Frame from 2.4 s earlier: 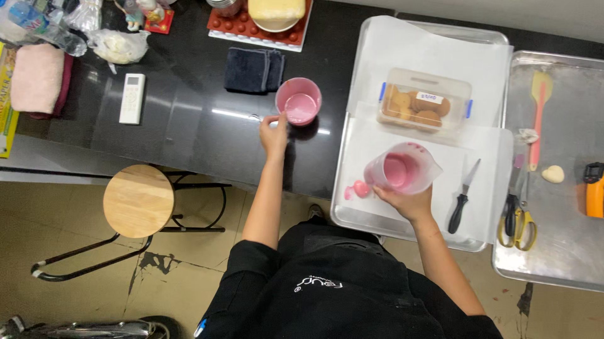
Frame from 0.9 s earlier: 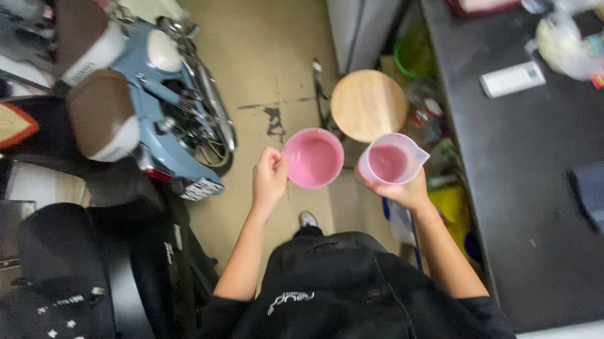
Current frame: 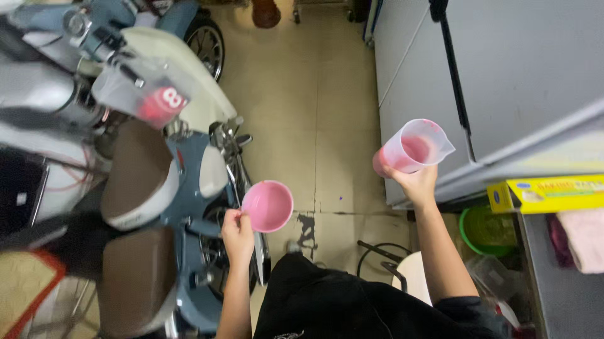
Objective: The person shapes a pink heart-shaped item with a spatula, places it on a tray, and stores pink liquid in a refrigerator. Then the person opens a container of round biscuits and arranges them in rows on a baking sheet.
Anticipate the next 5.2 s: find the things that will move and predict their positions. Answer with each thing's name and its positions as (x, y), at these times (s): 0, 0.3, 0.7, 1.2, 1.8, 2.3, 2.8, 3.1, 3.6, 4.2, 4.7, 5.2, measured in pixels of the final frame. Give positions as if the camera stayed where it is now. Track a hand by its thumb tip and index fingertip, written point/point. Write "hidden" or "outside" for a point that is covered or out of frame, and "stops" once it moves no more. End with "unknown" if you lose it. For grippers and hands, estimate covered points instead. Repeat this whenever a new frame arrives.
pink plastic cup with handle: (267, 206) (259, 145) (269, 73) (322, 15) outside outside (425, 32) (526, 51) (561, 46) (548, 52) stops
clear measuring jug: (412, 149) (402, 78) (422, 32) (450, 12) (404, 39) outside (405, 97) (504, 112) (590, 89) (578, 92) stops
grey refrigerator door: (528, 71) (528, 71) (528, 71) (584, 47) (571, 39) (388, 37) (397, 153) (397, 153) (397, 153) (397, 153) (315, 154) (371, 77)
left hand: (245, 212)/(245, 216) (239, 150)/(239, 153) (248, 72)/(248, 75) (304, 12)/(302, 16) outside outside (430, 15)/(427, 20) (529, 31)/(520, 36) (551, 37)/(539, 43) (480, 33)/(480, 52) outside outside
right hand: (384, 167)/(408, 139) (376, 95)/(398, 76) (399, 42)/(426, 33) (427, 13)/(461, 14) (383, 31)/(412, 37) outside (399, 77)/(411, 102) (492, 86)/(516, 120) (566, 64)/outside (413, 121)/(412, 138) (295, 115)/(308, 134) (330, 65)/(344, 82)

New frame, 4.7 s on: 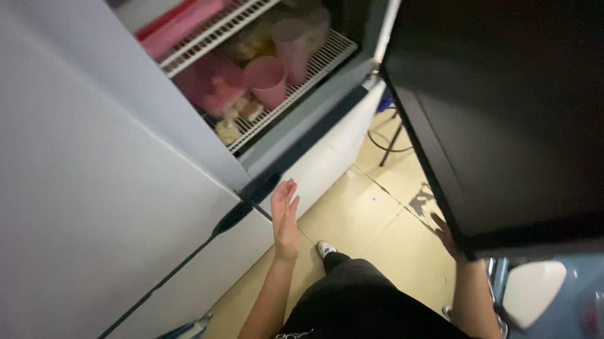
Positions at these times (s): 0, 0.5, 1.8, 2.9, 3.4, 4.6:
grey refrigerator door: (500, 127) (415, 139) (385, 25) hidden hidden hidden
left hand: (289, 206)/(285, 182) (359, 305)/(324, 271) (411, 36)/(384, 24) outside outside outside
right hand: (454, 209)/(445, 192) (389, 224)/(377, 207) (521, 128)/(514, 131) outside outside outside

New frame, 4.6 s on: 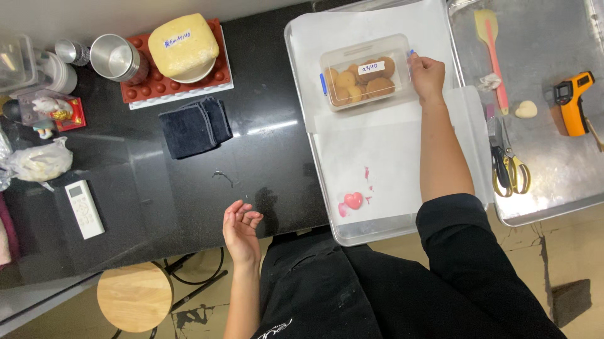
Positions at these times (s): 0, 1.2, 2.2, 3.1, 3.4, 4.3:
clear plastic container lid: (368, 70) (273, 127) (274, 136) stops
round golden biscuit: hidden (374, 87) (374, 84) (339, 135) stops
left hand: (230, 213)/(240, 202) (232, 201)/(242, 190) (229, 210)/(239, 198) (231, 211)/(242, 200) (229, 217)/(239, 205) (197, 133)/(191, 112)
right hand: (412, 50)/(404, 62) (291, 154)/(289, 151) (371, 90)/(382, 73) (365, 77)/(374, 60) (354, 80)/(364, 58) (263, 138)/(262, 131)

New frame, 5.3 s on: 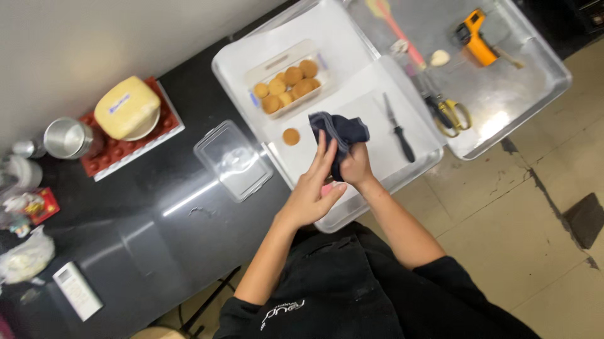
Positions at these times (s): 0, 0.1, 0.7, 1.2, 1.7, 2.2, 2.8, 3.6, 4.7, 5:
clear plastic container lid: (233, 161) (233, 161) (233, 161) (233, 161) (233, 161) (233, 161) (196, 205) (195, 203) (195, 203) (203, 188)
clear plastic biscuit container: (287, 82) (287, 82) (287, 82) (287, 82) (325, 54) (344, 41) (369, 24) stops
dark blue cloth: (338, 137) (380, 125) (487, 159) (488, 162) (518, 173) (474, 205) (423, 215) (361, 228) (409, 194) (436, 192)
parchment-lined baking tray: (326, 113) (326, 113) (317, 117) (320, 117) (366, 86) (390, 73) (425, 54) (425, 54) (399, 64) (400, 55)
bare metal baking tray with utensils: (455, 52) (455, 52) (437, 56) (451, 58) (497, 39) (446, 66) (326, 132) (299, 126) (273, 137) (278, 122)
round golden biscuit: (291, 137) (291, 137) (291, 137) (291, 137) (328, 106) (346, 92) (370, 72) stops
left hand: (340, 184)/(329, 142) (326, 178)/(326, 155) (285, 182)/(274, 175) (284, 179)/(262, 158) (324, 151)/(313, 126) (339, 111)/(332, 91) (237, 212)/(222, 198) (260, 193)/(253, 187) (237, 214)/(225, 206) (213, 216)/(218, 231)
right hand: (335, 141)/(334, 125) (383, 122)/(379, 110) (498, 129)/(485, 135) (490, 137)/(493, 138) (531, 144)/(538, 150) (482, 179)/(474, 172) (361, 223)/(358, 217) (356, 203)/(354, 201) (402, 169)/(400, 174) (423, 167)/(419, 174)

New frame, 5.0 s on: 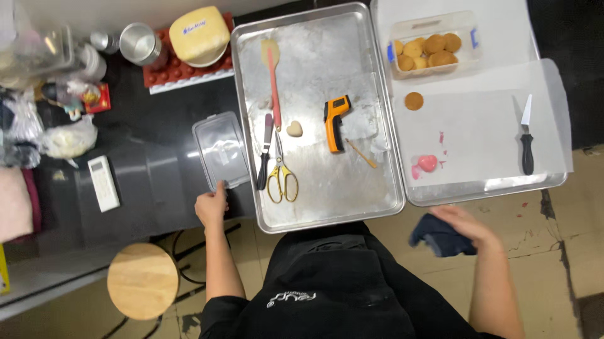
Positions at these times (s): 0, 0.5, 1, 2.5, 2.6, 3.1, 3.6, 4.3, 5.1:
clear plastic container lid: (223, 151) (169, 184) (271, 95) hidden hidden hidden (421, 80) hidden hidden
clear plastic biscuit container: (432, 48) (432, 48) (432, 48) (431, 47) (431, 48) (431, 51) (428, 25) (430, 50) (438, 52)
dark blue cloth: (442, 236) (577, 73) (581, 45) stops
left hand: (222, 180)/(222, 195) (155, 216)/(157, 217) (246, 130)/(246, 133) (384, 57)/(374, 64) (382, 60)/(373, 64) (382, 67)/(374, 69) (370, 53)/(364, 57) (379, 70)/(372, 71) (393, 76)/(378, 72)
right hand: (438, 207)/(432, 213) (584, 61)/outside (450, 50)/(457, 52) (464, 49)/(463, 60) (470, 51)/(467, 59) (471, 65)/(464, 54) (464, 85)/(466, 68) (459, 77)/(466, 59) (424, 62)/(433, 41)

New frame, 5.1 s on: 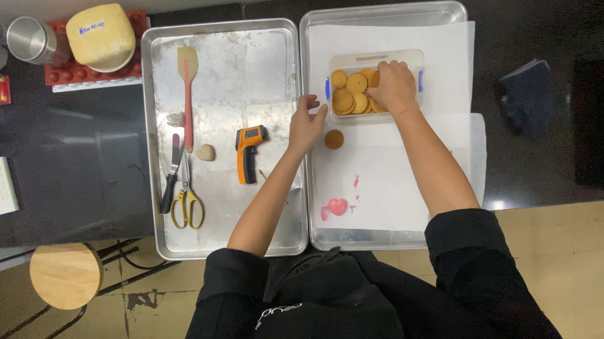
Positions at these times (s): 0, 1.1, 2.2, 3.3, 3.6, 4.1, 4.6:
round golden biscuit: hidden (351, 164) (353, 134) (353, 134) (352, 133) (348, 139) (351, 137)
round golden biscuit: hidden hidden (373, 146) (377, 138) (378, 137) stops
small stack of round biscuits: (377, 80) (314, 187) (345, 166) (319, 163) stops
left hand: (326, 106)/(315, 97) (312, 188)/(319, 184) (343, 157)/(353, 161) (316, 160)/(324, 156) stops
right hand: (368, 89)/(380, 68) (338, 175)/(349, 153) (362, 156)/(372, 136) (374, 147)/(376, 139) (348, 139)/(357, 124) (353, 140)/(354, 137) (341, 147)/(346, 136)

